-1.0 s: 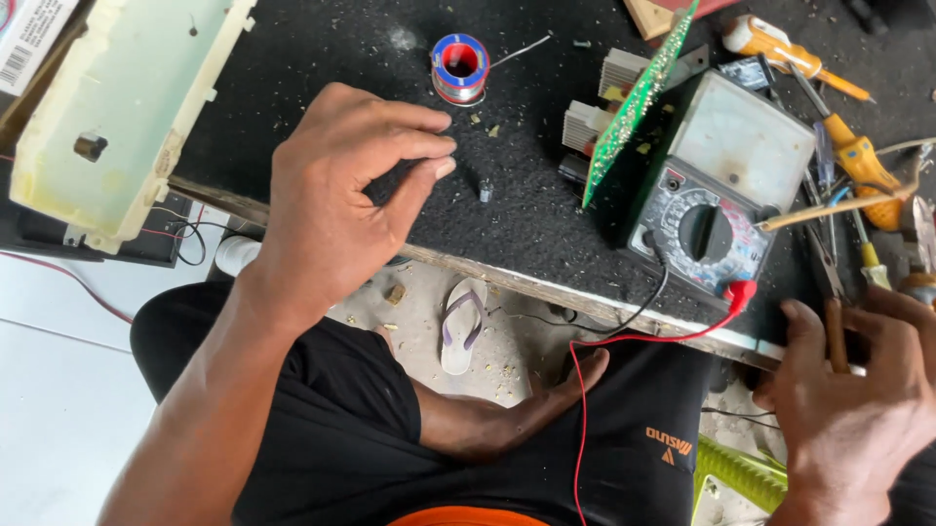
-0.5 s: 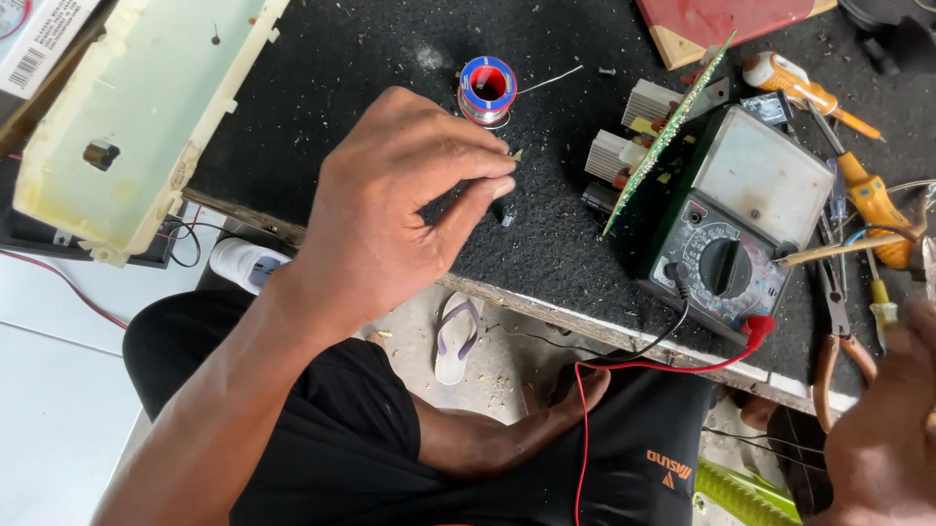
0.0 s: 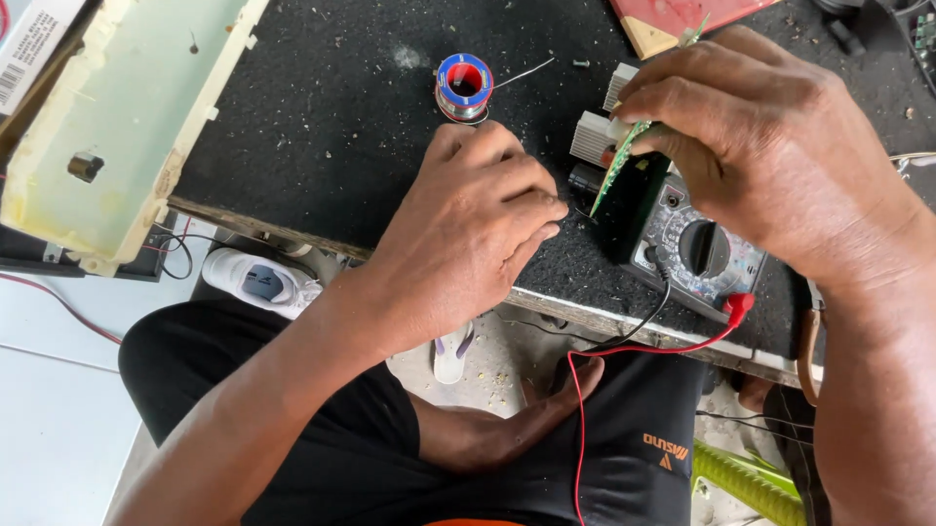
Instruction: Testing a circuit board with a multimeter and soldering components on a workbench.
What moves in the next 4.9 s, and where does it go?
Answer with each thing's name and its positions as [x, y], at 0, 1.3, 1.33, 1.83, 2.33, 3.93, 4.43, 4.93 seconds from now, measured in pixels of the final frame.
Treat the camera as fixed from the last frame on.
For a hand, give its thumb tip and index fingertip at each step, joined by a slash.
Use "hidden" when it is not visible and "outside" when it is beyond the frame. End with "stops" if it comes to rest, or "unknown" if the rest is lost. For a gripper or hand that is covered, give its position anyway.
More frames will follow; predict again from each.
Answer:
green circuit board: [638, 129] [604, 132] [604, 129] [619, 114] stops
blue and red solder wire spool: [464, 86] [464, 86] [464, 86] [464, 90] [501, 159] [530, 203] stops
left hand: [559, 221]/[557, 220] [572, 248]/[573, 255] [570, 247]/[573, 254] [508, 241]/[509, 244] [522, 259]/[525, 257] [593, 314]/[593, 318] [570, 319]/[569, 328] [565, 324]/[563, 331]
right hand: [649, 109]/[626, 111] [628, 114]/[605, 86] [629, 117]/[605, 86] [507, 102]/[531, 87] [546, 132]/[562, 165] unknown

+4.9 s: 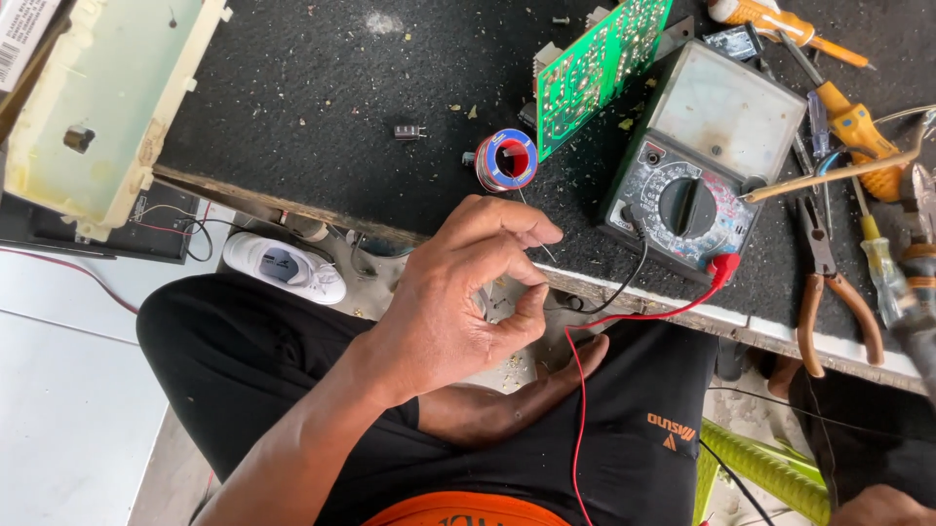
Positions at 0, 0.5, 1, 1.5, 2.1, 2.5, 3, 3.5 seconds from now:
wooden-handled soldering iron: hidden [726, 265] [528, 239] [540, 228] outside outside outside [789, 424]
left hand: [539, 282]/[532, 287] [549, 296]/[553, 295] [543, 315]/[551, 287] [541, 316]/[514, 296] [542, 290]/[536, 293] [540, 286]/[533, 282] [545, 287]/[542, 287] [529, 274]/[526, 278]

